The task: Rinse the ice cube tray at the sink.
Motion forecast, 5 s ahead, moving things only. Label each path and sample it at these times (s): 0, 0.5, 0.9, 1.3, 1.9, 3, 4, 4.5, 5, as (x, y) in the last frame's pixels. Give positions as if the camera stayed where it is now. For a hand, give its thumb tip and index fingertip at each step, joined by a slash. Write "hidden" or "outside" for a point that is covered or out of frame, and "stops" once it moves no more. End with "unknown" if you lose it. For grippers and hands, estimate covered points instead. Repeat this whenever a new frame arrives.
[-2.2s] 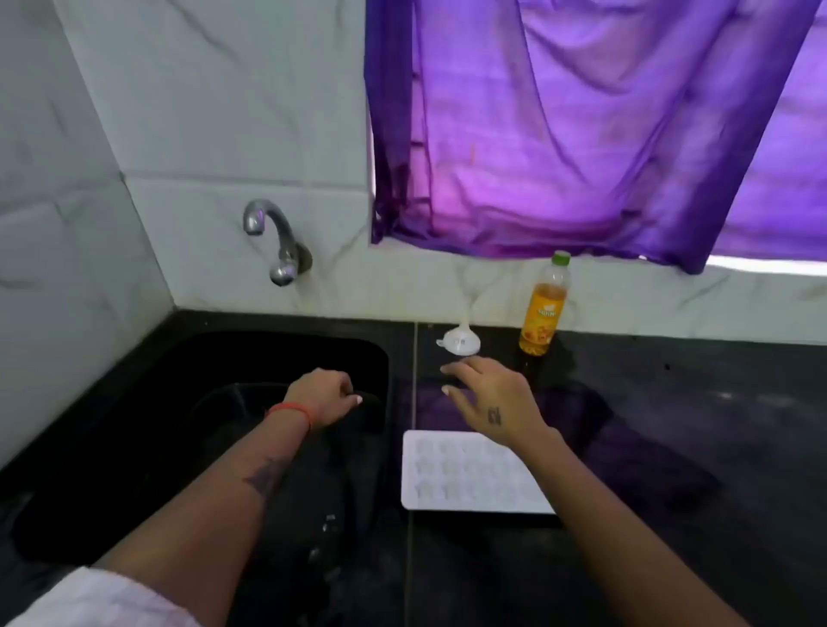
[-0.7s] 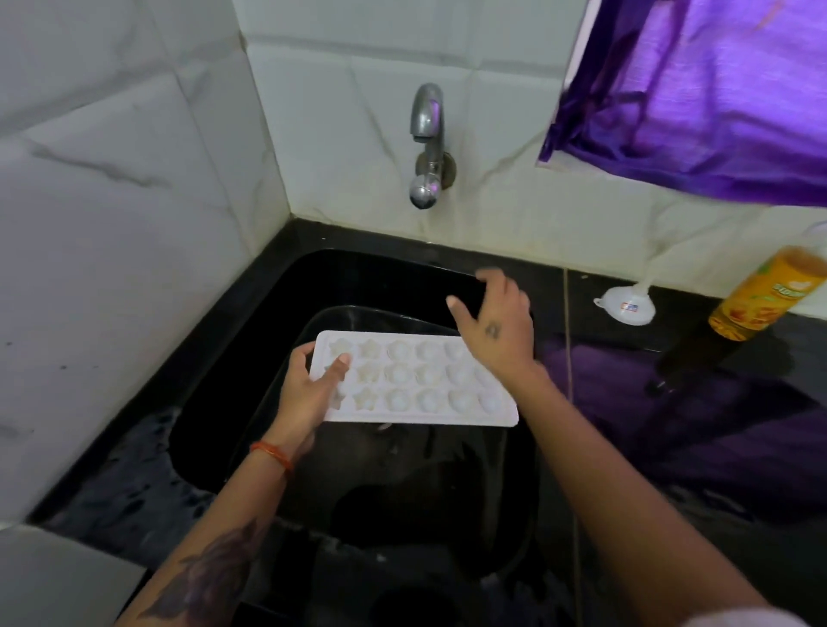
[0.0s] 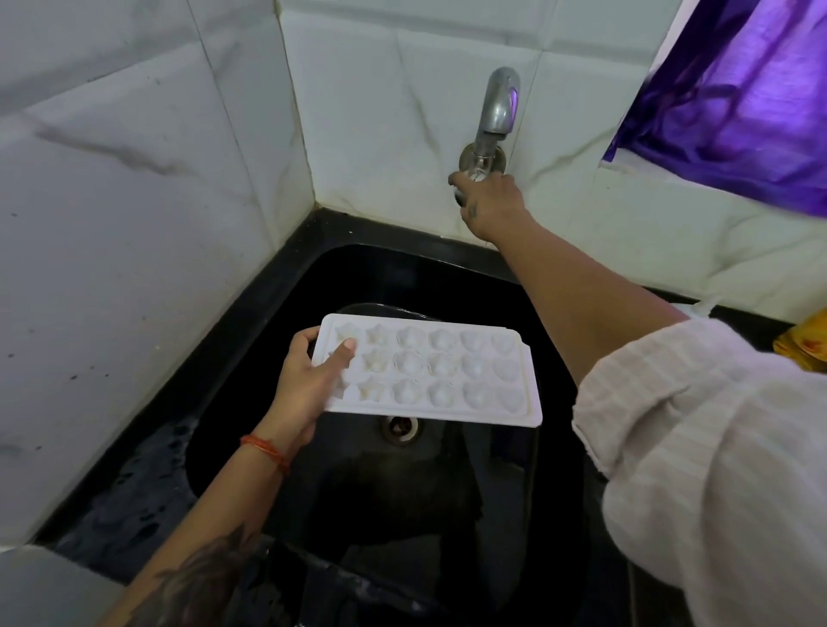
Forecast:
white ice cube tray: (426, 370) (453, 357) (489, 326) (484, 314) (419, 299) (436, 297) (499, 314) (545, 304) (455, 303)
left hand: (350, 337)/(332, 327) (364, 315)/(367, 312) (394, 314)/(413, 305) (403, 314)/(408, 290) (357, 356)/(375, 344) (309, 302)/(357, 308) (407, 321)/(408, 300) (455, 324)/(457, 290) (386, 295)/(380, 256)
right hand: (471, 202)/(459, 180) (522, 334)/(514, 355) (568, 366)/(555, 335) (534, 348)/(559, 321) (449, 265)/(458, 245) (485, 308)/(501, 272) (568, 333)/(587, 305) (621, 314)/(642, 290) (508, 345)/(523, 329)

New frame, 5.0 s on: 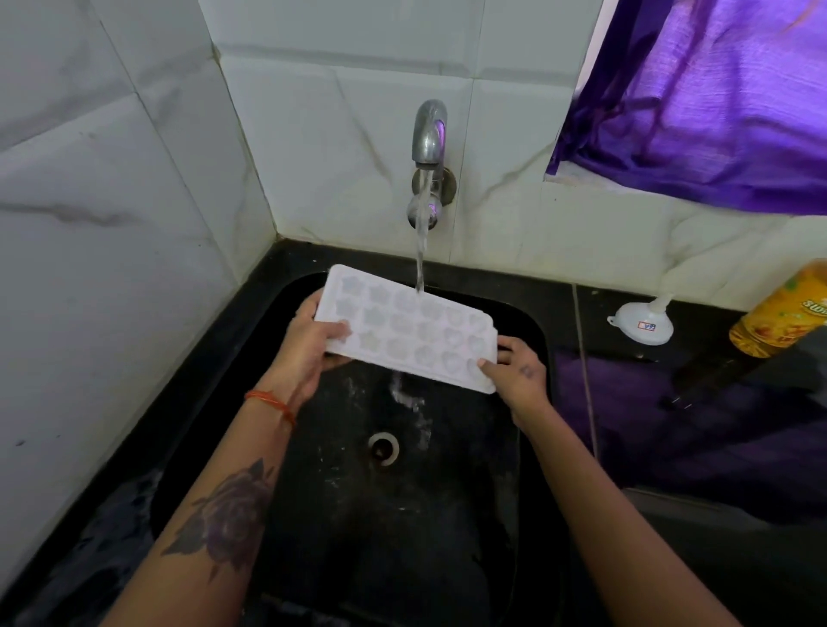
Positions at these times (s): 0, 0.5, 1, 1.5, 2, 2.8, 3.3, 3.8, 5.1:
white ice cube tray: (410, 328) (343, 327) (420, 324) (402, 352) (399, 361) (429, 384) (431, 377) (443, 366) (439, 432)
left hand: (348, 323)/(339, 285) (259, 323)/(260, 313) (347, 327)/(341, 310) (332, 340)/(332, 323) (329, 352)/(327, 337) (356, 410)/(365, 408) (379, 422)/(379, 401) (367, 405)/(361, 384) (376, 460)/(348, 396)
right hand: (475, 360)/(489, 343) (420, 339)/(417, 297) (493, 330)/(504, 296) (424, 239)/(448, 209) (410, 201)/(436, 194) (486, 360)/(490, 343) (486, 356)/(474, 325) (522, 362)/(498, 333) (545, 461)/(523, 435)

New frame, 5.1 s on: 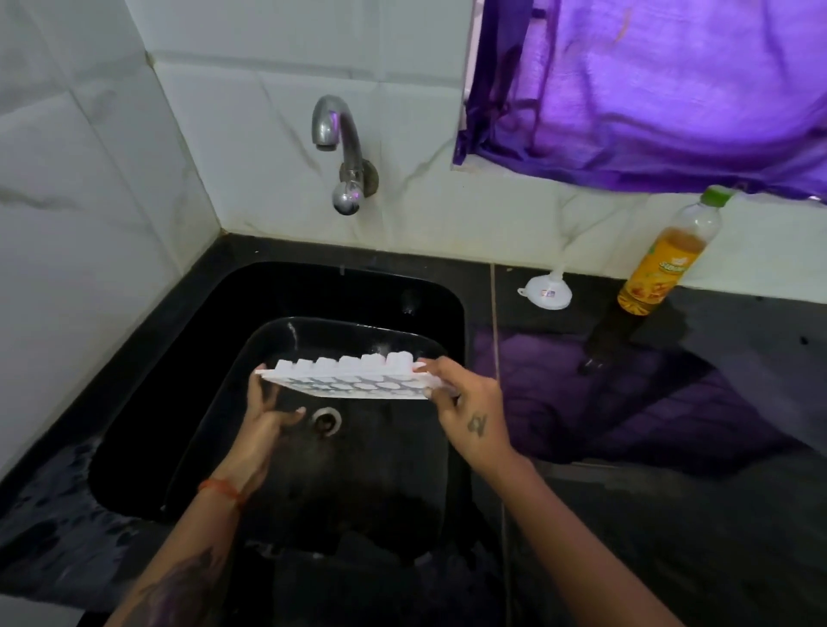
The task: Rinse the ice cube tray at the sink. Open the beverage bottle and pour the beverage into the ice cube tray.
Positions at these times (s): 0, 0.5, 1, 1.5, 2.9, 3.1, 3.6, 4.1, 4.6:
white ice cube tray: (351, 376) (547, 392) (625, 458) stops
orange beverage bottle: (668, 260) (668, 260) (668, 260) (668, 260) (709, 352) (710, 354) (709, 355) (715, 357) (716, 356)
green bottle cap: (716, 195) (716, 195) (716, 195) (716, 195) (770, 293) (773, 292) (779, 288) (785, 284) (788, 284)
left hand: (303, 412)/(276, 357) (465, 397)/(453, 355) (547, 456)/(528, 417) (617, 375)/(608, 349) (750, 355)/(722, 311) (753, 358)/(715, 312) (773, 349)/(720, 300) stops
right hand: (436, 390)/(417, 368) (633, 396)/(646, 368) (710, 477)/(716, 461) (709, 374)/(719, 363) (687, 367)/(720, 334) (781, 344)/(762, 314) (748, 274)/(751, 281) (762, 288)/(763, 280) (751, 285)/(747, 280)

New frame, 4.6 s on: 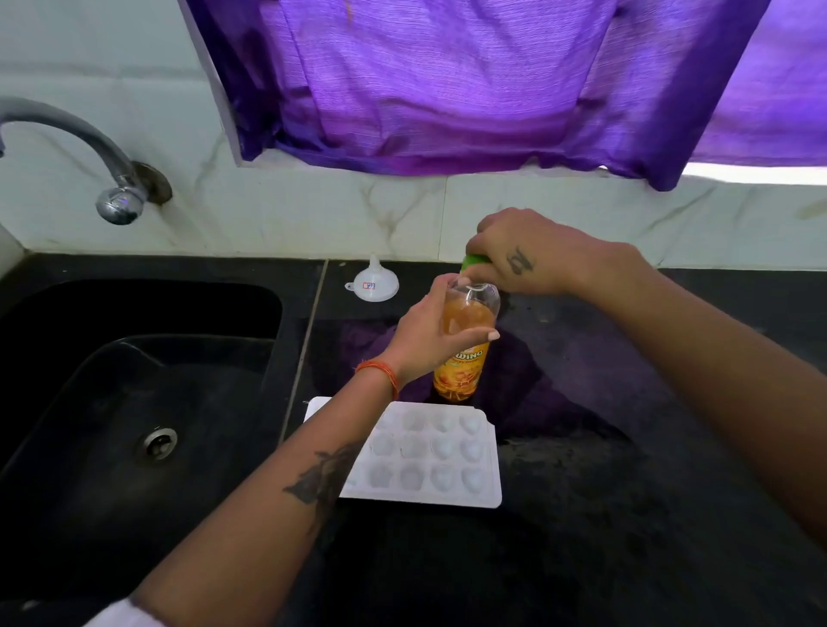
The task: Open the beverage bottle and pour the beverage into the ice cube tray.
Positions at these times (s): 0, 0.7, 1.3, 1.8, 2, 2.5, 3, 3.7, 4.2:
green bottle cap: (474, 261) (483, 263) (480, 267) (485, 260) (484, 247) (539, 389) (532, 397) (521, 411) (521, 411)
small white funnel: (373, 282) (373, 282) (373, 282) (373, 282) (373, 282) (373, 282) (373, 282) (386, 286) (368, 266)
left hand: (498, 330)/(467, 279) (501, 331)/(472, 276) (499, 335)/(470, 282) (499, 336)/(475, 278) (498, 336)/(472, 279) (480, 345)/(461, 296) (407, 336)/(409, 318) (373, 277)/(379, 264) (360, 285)/(365, 276)
right hand: (455, 265)/(472, 259) (453, 272)/(462, 243) (469, 277)/(455, 261) (463, 276)/(473, 251) (472, 262)/(459, 239) (528, 410)/(532, 379) (467, 386)/(513, 324) (427, 338)/(486, 294) (431, 341)/(487, 295)

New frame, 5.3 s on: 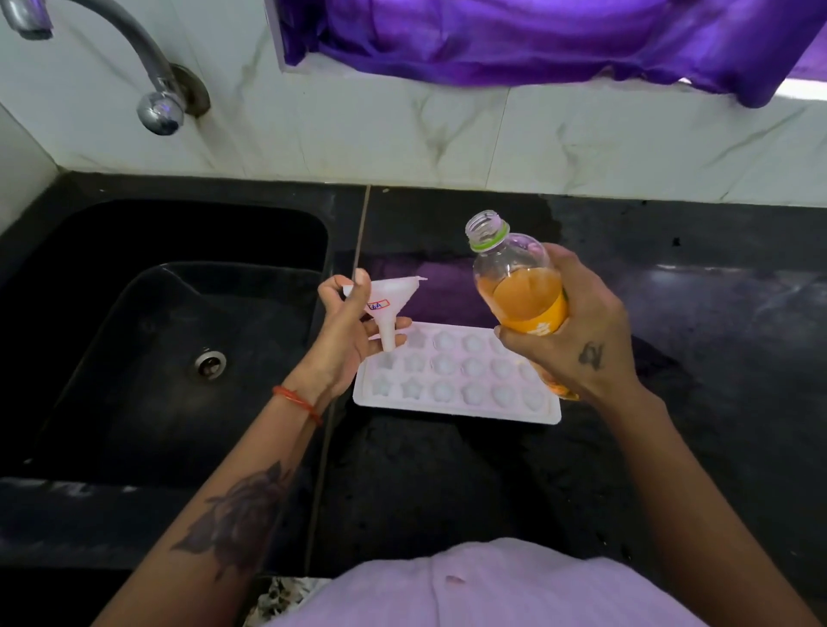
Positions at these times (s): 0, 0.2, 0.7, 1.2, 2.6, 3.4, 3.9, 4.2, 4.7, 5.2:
orange beverage bottle: (527, 297) (517, 299) (500, 301) (489, 297) (482, 294) (524, 305) (518, 304) (520, 308) (546, 315) (549, 314)
small white funnel: (385, 300) (379, 295) (381, 302) (386, 302) (386, 300) (419, 306) (420, 306) (422, 304) (450, 306) (453, 308)
left hand: (367, 270)/(361, 287) (374, 282)/(354, 272) (405, 321)/(372, 275) (398, 324)/(369, 277) (383, 323)/(372, 274) (410, 328)/(403, 279) (411, 329)/(406, 281) (413, 325)/(407, 276) (437, 330)/(431, 283) (440, 334)/(435, 284)
right hand: (493, 329)/(534, 248) (488, 331)/(525, 251) (486, 338)/(502, 261) (484, 332)/(484, 257) (473, 327)/(470, 253) (517, 337)/(511, 262) (511, 334)/(504, 259) (512, 344)/(512, 268) (541, 350)/(541, 272) (542, 344)/(541, 268)

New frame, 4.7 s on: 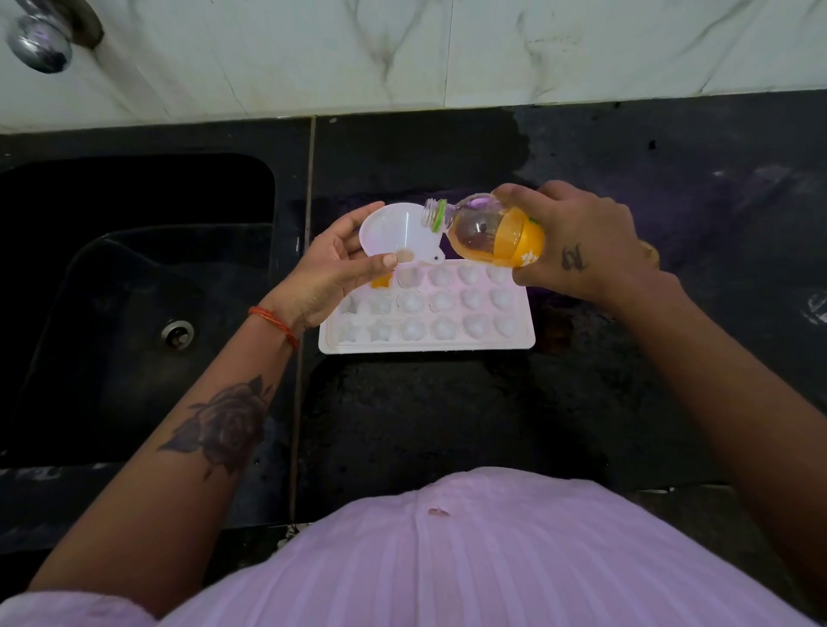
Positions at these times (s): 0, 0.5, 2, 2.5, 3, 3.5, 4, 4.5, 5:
orange beverage bottle: (512, 235) (515, 234) (550, 243) (549, 241) (566, 244) (588, 248) (587, 248) (600, 247) (624, 255)
small white funnel: (401, 234) (402, 235) (439, 234) (438, 234) (453, 229) (476, 233) (476, 233) (483, 229) (508, 235)
left hand: (395, 265)/(386, 215) (398, 268)/(391, 217) (433, 265)/(427, 215) (431, 265)/(427, 214) (445, 260)/(440, 209) (471, 263)/(463, 212) (473, 263)/(467, 212) (476, 258)/(471, 209) (503, 261)/(495, 211)
right hand: (508, 273)/(502, 187) (509, 267)/(502, 183) (546, 275)/(542, 193) (544, 270)/(537, 189) (555, 284)/(560, 195) (583, 282)/(583, 196) (581, 279)/(580, 194) (584, 290)/(600, 200) (614, 290)/(622, 204)

